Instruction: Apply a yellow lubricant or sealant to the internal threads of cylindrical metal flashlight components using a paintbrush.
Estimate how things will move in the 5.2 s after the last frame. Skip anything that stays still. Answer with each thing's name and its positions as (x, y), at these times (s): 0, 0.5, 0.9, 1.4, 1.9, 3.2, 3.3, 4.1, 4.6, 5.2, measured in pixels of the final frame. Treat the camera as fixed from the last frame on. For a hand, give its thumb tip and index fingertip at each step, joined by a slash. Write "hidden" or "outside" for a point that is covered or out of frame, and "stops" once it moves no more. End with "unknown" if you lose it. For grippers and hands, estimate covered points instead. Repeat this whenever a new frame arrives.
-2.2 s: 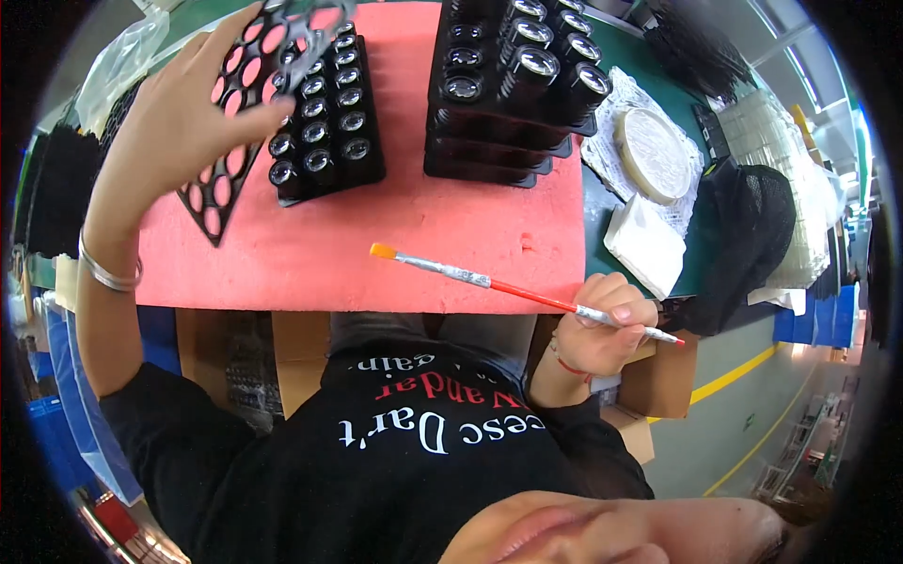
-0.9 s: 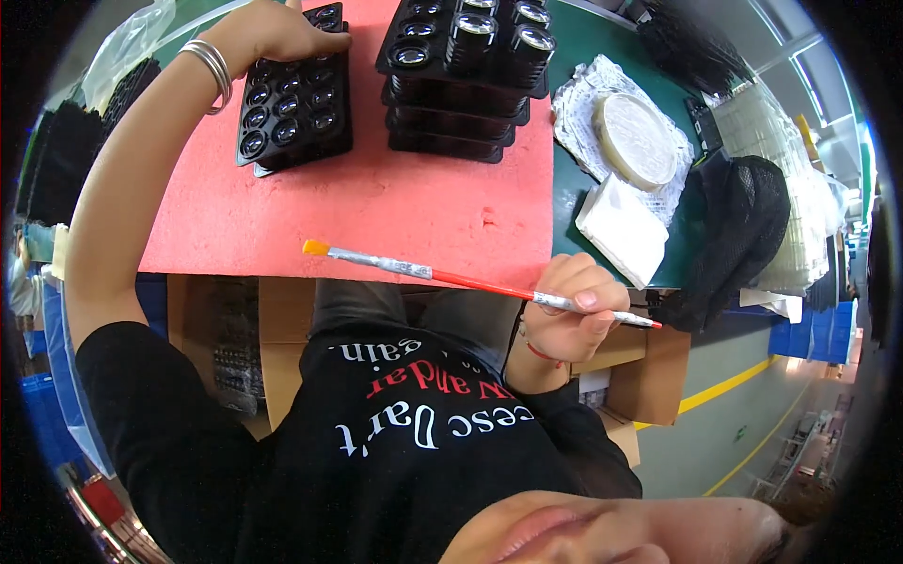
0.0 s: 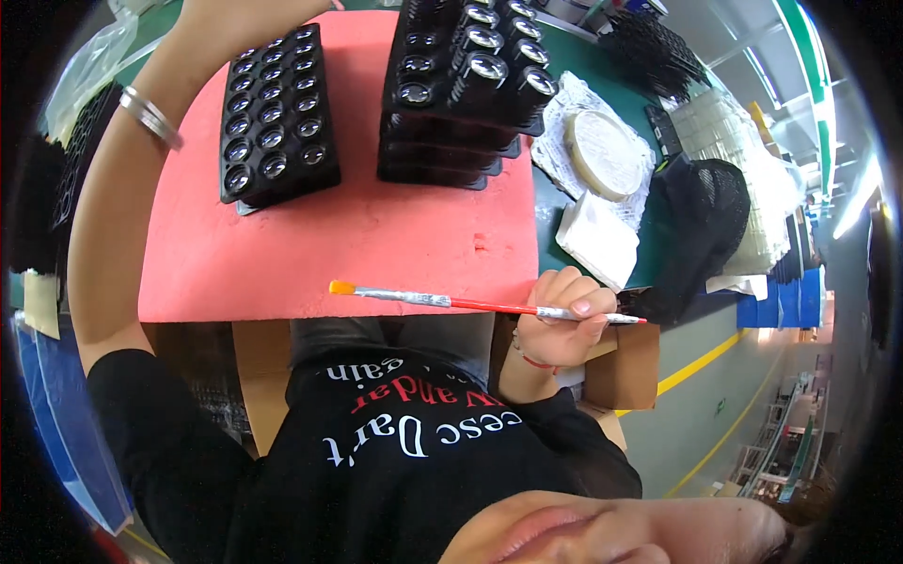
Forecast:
red-handled paintbrush: (488, 303) (485, 300) (668, 278) (669, 245) (679, 239) (509, 282) (509, 283) (509, 299) (505, 282) (507, 283)
black cylindrical flashlight head: hidden hidden (329, 272) (350, 261) (349, 257) (361, 246) (361, 248) (360, 244) (358, 244) (245, 199)
left hand: outside (420, 5)/outside (332, 281)/(342, 244) (346, 277)/(346, 244) (348, 276)/(343, 238) (350, 266)/(342, 234) (348, 268)/(344, 235) (353, 265)/(345, 234) (350, 265)/(341, 232) (246, 218)/(245, 160)

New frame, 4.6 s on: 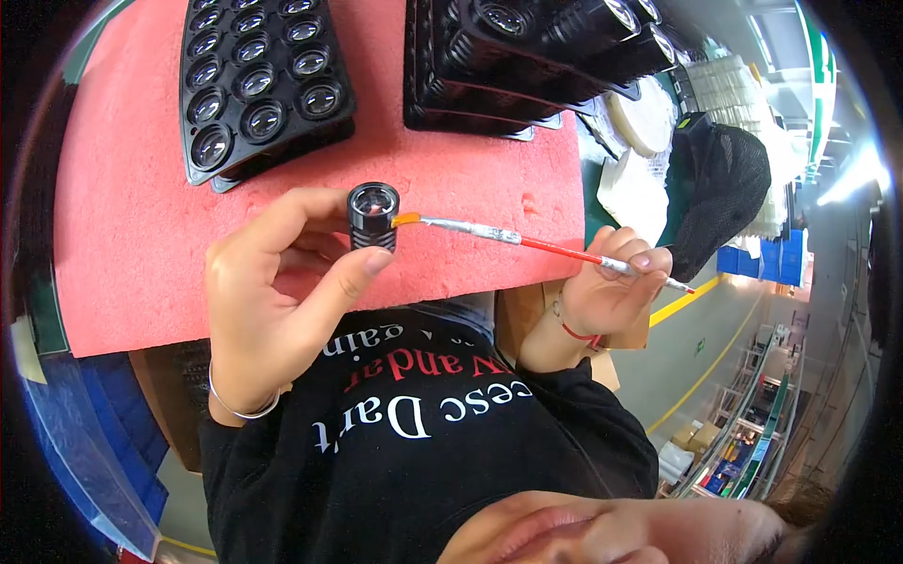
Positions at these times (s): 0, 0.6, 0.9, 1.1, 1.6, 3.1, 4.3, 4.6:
red-handled paintbrush: (545, 247) (549, 248) (556, 242) (551, 248) (557, 254) (706, 214) (554, 261) (553, 257)
black cylindrical flashlight head: (372, 217) (215, 192) (253, 7) outside outside stops
black cylindrical flashlight head: hidden hidden hidden hidden hidden (334, 250) (386, 253) (380, 256)
left hand: (373, 251)/(354, 209) (223, 224)/(207, 137) outside outside unknown
right hand: (669, 279)/(638, 266) (665, 288)/(636, 273) (662, 285)/(632, 274) (657, 289)/(630, 273) (656, 292)/(628, 275) (745, 257)/(732, 241) (678, 275)/(645, 268) (675, 276)/(643, 265)

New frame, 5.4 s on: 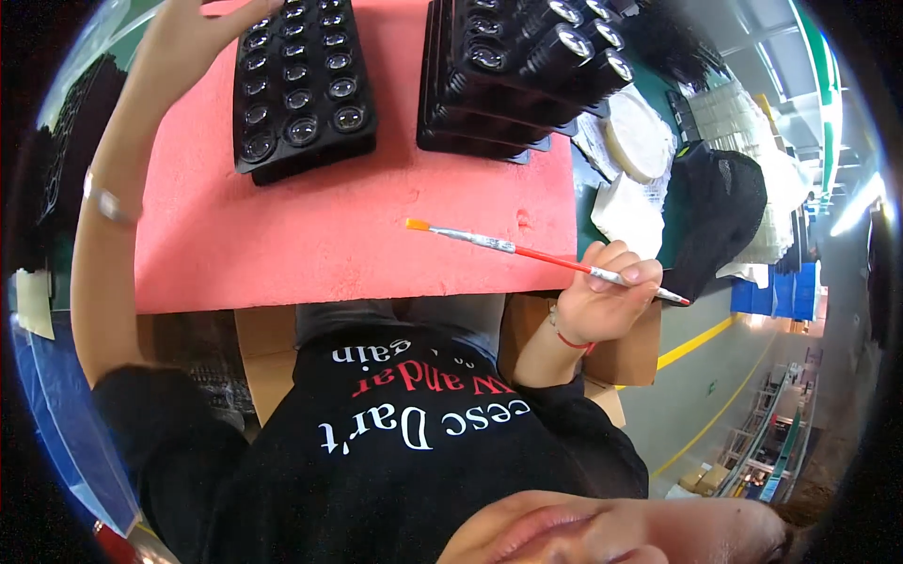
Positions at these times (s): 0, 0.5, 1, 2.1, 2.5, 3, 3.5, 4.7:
red-handled paintbrush: (547, 258) (549, 258) (562, 260) (706, 226) (705, 225) (561, 265) (545, 263) (555, 254)
black cylindrical flashlight head: (317, 59) outside outside stops
black cylindrical flashlight head: hidden hidden hidden (361, 239) (350, 239) (396, 226) (396, 225) outside
left hand: outside outside outside (371, 260)/(373, 217) (363, 258)/(353, 219) (391, 253)/(375, 218) (387, 252)/(377, 216) (241, 5)/outside
right hand: (660, 289)/(627, 280) (654, 291)/(623, 280) (655, 293)/(625, 279) (728, 238)/(710, 229) (746, 278)/(735, 266) (674, 300)/(643, 285) (663, 301)/(633, 285) (658, 294)/(627, 285)

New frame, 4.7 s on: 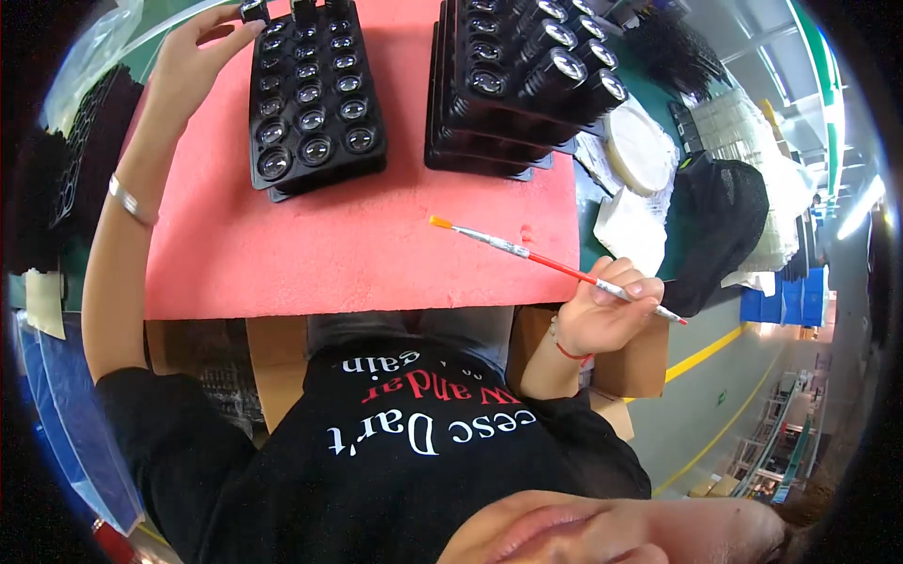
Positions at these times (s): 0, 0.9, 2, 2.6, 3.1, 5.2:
red-handled paintbrush: (559, 266) (553, 275) (718, 249) (699, 238) (562, 285) (559, 269)
black cylindrical flashlight head: (255, 13) hidden (307, 12) stops
black cylindrical flashlight head: hidden hidden (388, 259) (389, 263) (424, 244) (341, 21)
left hand: (254, 25)/(245, 11) outside (385, 278)/(386, 246) (390, 286)/(383, 249) (421, 269)/(408, 238) (353, 17)/(326, 10)
right hand: (660, 303)/(629, 296) (650, 310)/(621, 296) (744, 269)/(725, 256) (742, 296)/(728, 282) (677, 301)/(647, 293) (654, 302)/(623, 289)

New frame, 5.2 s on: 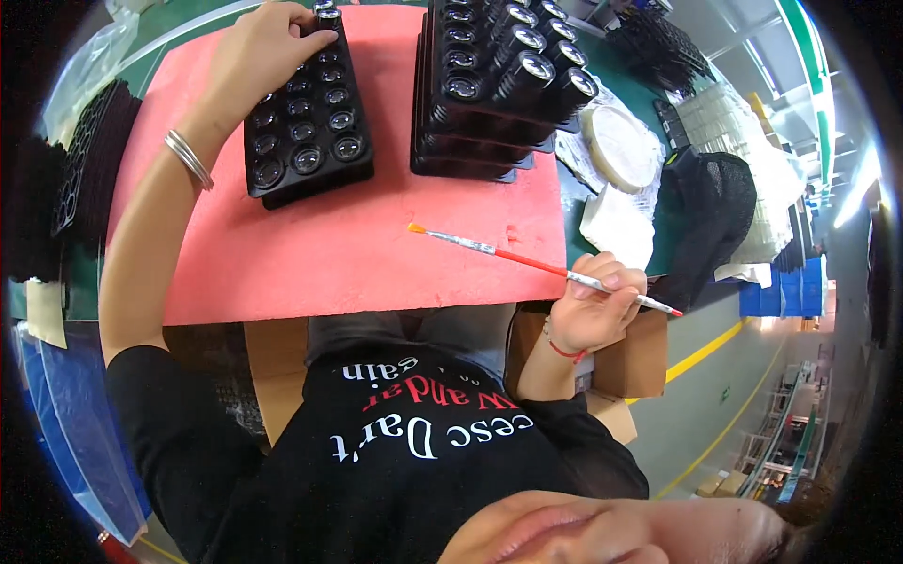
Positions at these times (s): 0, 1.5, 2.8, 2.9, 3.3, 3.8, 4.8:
red-handled paintbrush: (545, 266) (700, 246) (559, 269) (560, 269) (561, 273) (570, 264) (563, 260)
black cylindrical flashlight head: (526, 79) (374, 253) (426, 250) (426, 254) (426, 260) (397, 265) (289, 34)
left hand: (335, 33)/(309, 26) (394, 274)/(390, 226) (420, 274)/(412, 235) (420, 275)/(415, 237) (412, 277)/(421, 241) (390, 289)/(387, 239) (290, 31)/(263, 28)
right hand: (641, 294)/(610, 283) (719, 259)/(707, 251) (661, 289)/(635, 278) (661, 286)/(635, 277) (661, 286)/(635, 278) (666, 287)/(642, 279) (658, 291)/(633, 283)

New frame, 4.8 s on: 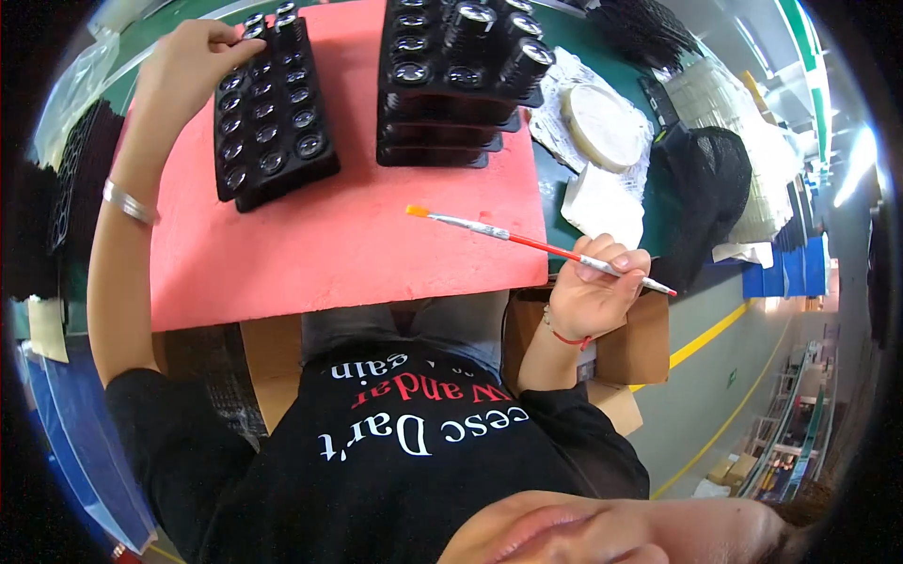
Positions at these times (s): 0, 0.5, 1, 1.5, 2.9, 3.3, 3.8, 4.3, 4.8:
red-handled paintbrush: (542, 245) (573, 262) (695, 226) (683, 218) (539, 267) (519, 261) (521, 261) (529, 254) (527, 254)
black cylindrical flashlight head: (254, 41) (267, 37) (287, 32) (287, 32) hidden hidden hidden hidden hidden
black cylindrical flashlight head: (470, 30) (454, 24) (377, 281) (353, 257) (370, 243) (366, 240) (363, 245) (353, 250) (204, 70)
left hand: (252, 38)/(227, 38) (446, 38)/outside (359, 291)/(376, 254) (351, 278)/(343, 246) (369, 268)/(352, 238) (366, 266)/(352, 234) (356, 269)/(354, 230) (347, 274)/(343, 233) (209, 88)/(201, 74)
right hand: (646, 274)/(618, 266) (678, 285)/(651, 277) (721, 250)/(705, 235) (707, 227)/(688, 219) (660, 281)/(625, 275) (645, 279)/(609, 272) (641, 276)/(610, 270) stops

